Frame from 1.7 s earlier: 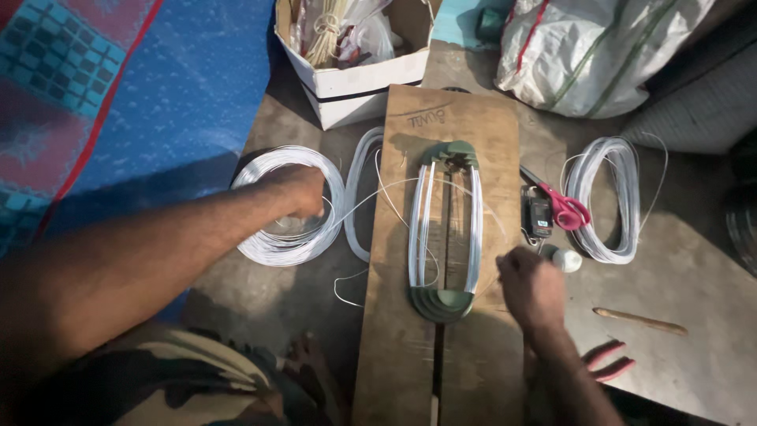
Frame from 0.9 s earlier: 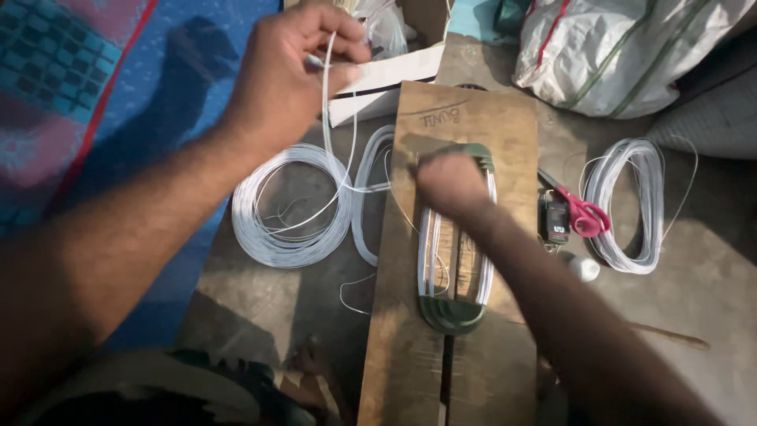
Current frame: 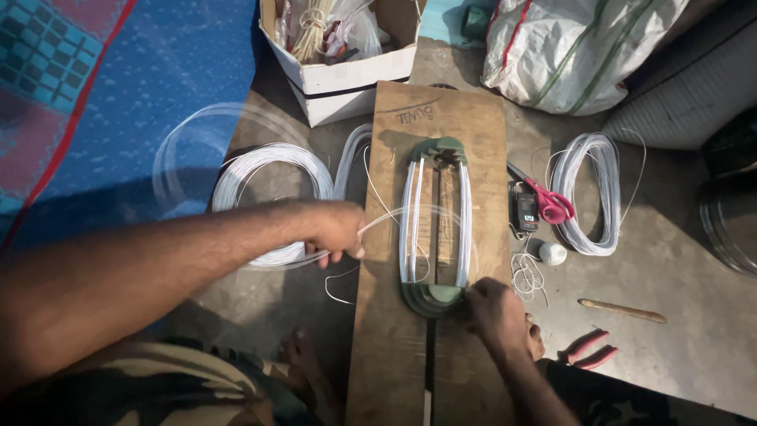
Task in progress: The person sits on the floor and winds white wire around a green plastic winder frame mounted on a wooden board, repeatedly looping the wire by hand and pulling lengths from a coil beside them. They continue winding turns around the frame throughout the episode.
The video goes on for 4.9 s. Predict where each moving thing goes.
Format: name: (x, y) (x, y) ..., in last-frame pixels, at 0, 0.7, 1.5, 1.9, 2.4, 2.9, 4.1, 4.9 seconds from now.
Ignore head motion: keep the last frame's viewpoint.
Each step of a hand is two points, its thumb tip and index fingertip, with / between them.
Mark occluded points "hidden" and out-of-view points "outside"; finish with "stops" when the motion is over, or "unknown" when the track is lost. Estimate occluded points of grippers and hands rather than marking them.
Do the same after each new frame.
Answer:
white wire strand: (402, 211) (397, 130) (423, 200) (434, 128) (376, 182) (424, 204) (361, 245) (444, 145)
left hand: (365, 254)/(354, 253) (349, 108)/(344, 103) (389, 175)/(365, 204) (374, 133)/(371, 124) (364, 117)/(364, 112) (393, 179)/(376, 208) (389, 118)/(374, 111) (369, 116)/(354, 147)
right hand: (469, 289)/(472, 301) (445, 129)/(452, 131) (478, 317)/(482, 304) (481, 150)/(491, 155) (396, 222)/(399, 216) (470, 309)/(474, 312) (404, 359)/(396, 349) (509, 224)/(520, 231)

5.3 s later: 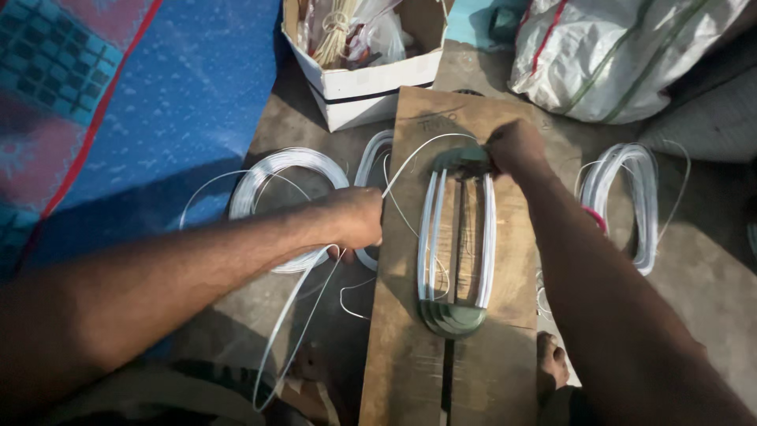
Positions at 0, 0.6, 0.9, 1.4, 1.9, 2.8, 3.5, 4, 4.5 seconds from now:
white wire strand: (414, 154) (331, 391) (316, 391) (473, 228) (407, 135) (413, 271) (437, 149) (396, 206) (456, 200)
left hand: (381, 240)/(365, 243) (352, 276)/(355, 272) (369, 262)/(354, 263) (410, 224)/(381, 246) (386, 247)/(380, 245) (418, 173)/(401, 174) (378, 192)/(377, 195) (401, 131)/(395, 120) (407, 233)/(388, 241)
right hand: (479, 140)/(482, 146) (409, 299)/(411, 283) (421, 377)/(414, 353) (530, 269)/(529, 280) (469, 133)/(474, 142) (455, 375)/(457, 351) (486, 147)/(493, 159) (435, 288)/(435, 282) (522, 290)/(521, 296)

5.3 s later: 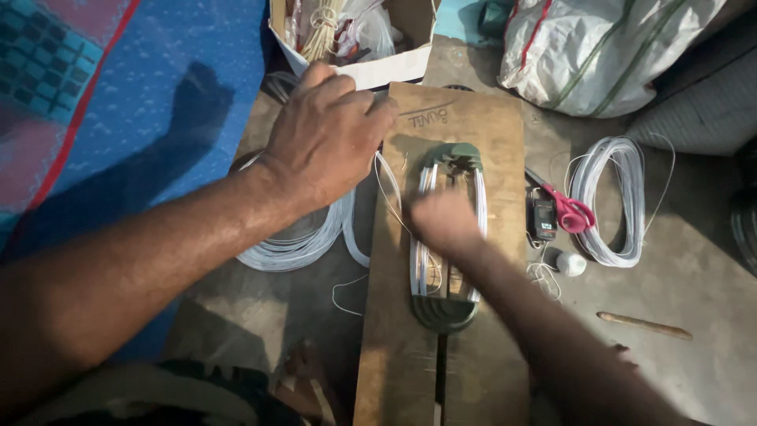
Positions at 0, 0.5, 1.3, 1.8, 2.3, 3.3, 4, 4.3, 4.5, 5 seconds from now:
white wire strand: (390, 183) (451, 212) (388, 160) (397, 255) (452, 160) (377, 266) (436, 154) (412, 168) (410, 167) (369, 272)
left hand: (374, 129)/(379, 121) (397, 181)/(377, 215) (365, 133)/(370, 121) (401, 118)/(385, 136) (396, 219)/(374, 217) (423, 145)/(409, 131) (409, 211)/(410, 200) (388, 230)/(393, 225) (378, 241)/(385, 235) (337, 306)/(346, 300)
right hand: (417, 222)/(424, 220) (498, 315)/(499, 318) (416, 154)/(421, 150) (439, 375)/(435, 354) (519, 186)/(531, 193) (415, 390)/(407, 366) (497, 152)/(503, 157) (456, 138)/(455, 131) (442, 135)/(441, 130) (417, 291)/(417, 280)

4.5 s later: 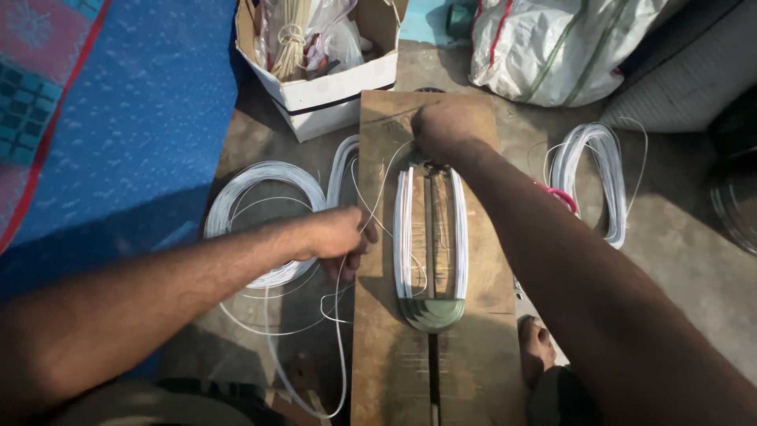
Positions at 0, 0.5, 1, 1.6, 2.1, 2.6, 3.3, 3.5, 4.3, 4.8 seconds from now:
white wire strand: (388, 172) (358, 279) (401, 387) (419, 163) (364, 156) (362, 305) (388, 276) (396, 231) (326, 220) (407, 258)
left hand: (363, 247)/(370, 241) (328, 316)/(337, 309) (349, 381)/(322, 371) (370, 203)/(360, 192) (347, 207)/(350, 201) (335, 273)/(345, 276) (308, 287)/(326, 288) (354, 229)/(349, 236) (324, 147)/(338, 125) (378, 214)/(357, 218)
right hand: (417, 138)/(416, 133) (407, 294)/(406, 283) (456, 343)/(461, 329) (483, 168)/(495, 174) (403, 153)/(418, 136) (395, 365)/(393, 344) (496, 287)/(501, 294) (498, 219)/(509, 223) (388, 189)/(391, 188) (450, 348)/(458, 342)

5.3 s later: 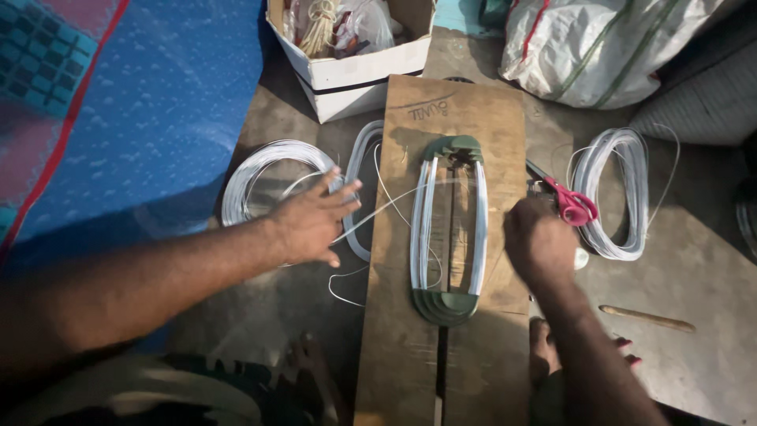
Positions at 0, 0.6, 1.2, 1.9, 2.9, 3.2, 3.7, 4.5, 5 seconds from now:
white wire strand: (402, 196) (403, 150) (349, 219) (423, 197) (355, 236) (453, 218) (435, 149) (382, 244) (437, 187)
left hand: (328, 267)/(331, 223) (358, 136)/(348, 124) (371, 123)/(359, 108) (348, 249)/(347, 250) (386, 114)/(377, 110) (400, 220)/(391, 227) (369, 177)/(366, 169) (397, 124)/(374, 128) (347, 251)/(347, 240)
right hand: (508, 213)/(521, 218) (467, 133)/(471, 141) (400, 313)/(398, 303) (511, 222)/(519, 231) (401, 357)/(406, 346) (501, 302)/(499, 309) (485, 144)/(489, 147) (419, 372)/(418, 359) (515, 222)/(527, 227)

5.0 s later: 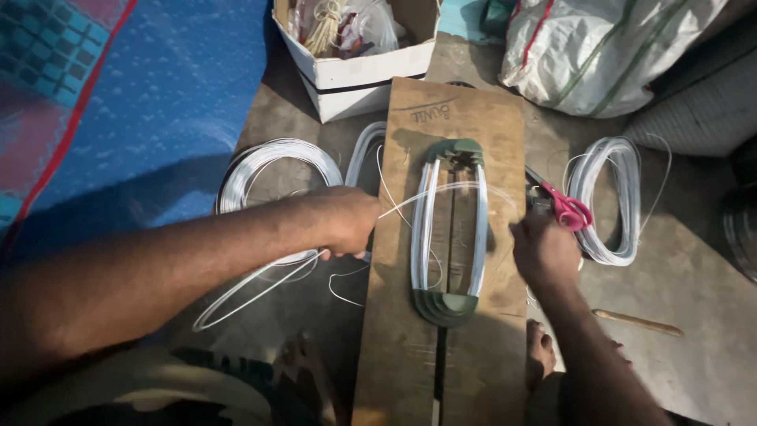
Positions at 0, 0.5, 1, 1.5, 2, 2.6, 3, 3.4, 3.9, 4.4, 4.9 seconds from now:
white wire strand: (438, 189) (396, 157) (378, 210) (450, 243) (432, 187) (388, 170) (445, 230) (447, 151) (393, 146) (430, 247) (443, 143)
left hand: (348, 251)/(348, 240) (318, 198)/(334, 213) (379, 101)/(401, 101) (401, 231)/(398, 223) (360, 219)/(360, 220) (381, 103)/(379, 95) (402, 170)/(388, 198) (366, 177)/(370, 177) (377, 106)/(384, 98) (414, 175)/(393, 204) (381, 153)/(384, 150)
right hand: (513, 225)/(524, 231) (455, 131)/(457, 131) (404, 328)/(397, 307) (487, 296)/(490, 303) (506, 156)/(518, 158) (417, 209)/(418, 206) (488, 334)/(487, 335) (512, 159)/(525, 162) (423, 166)/(423, 165) (457, 331)/(461, 323) (491, 153)/(499, 151)

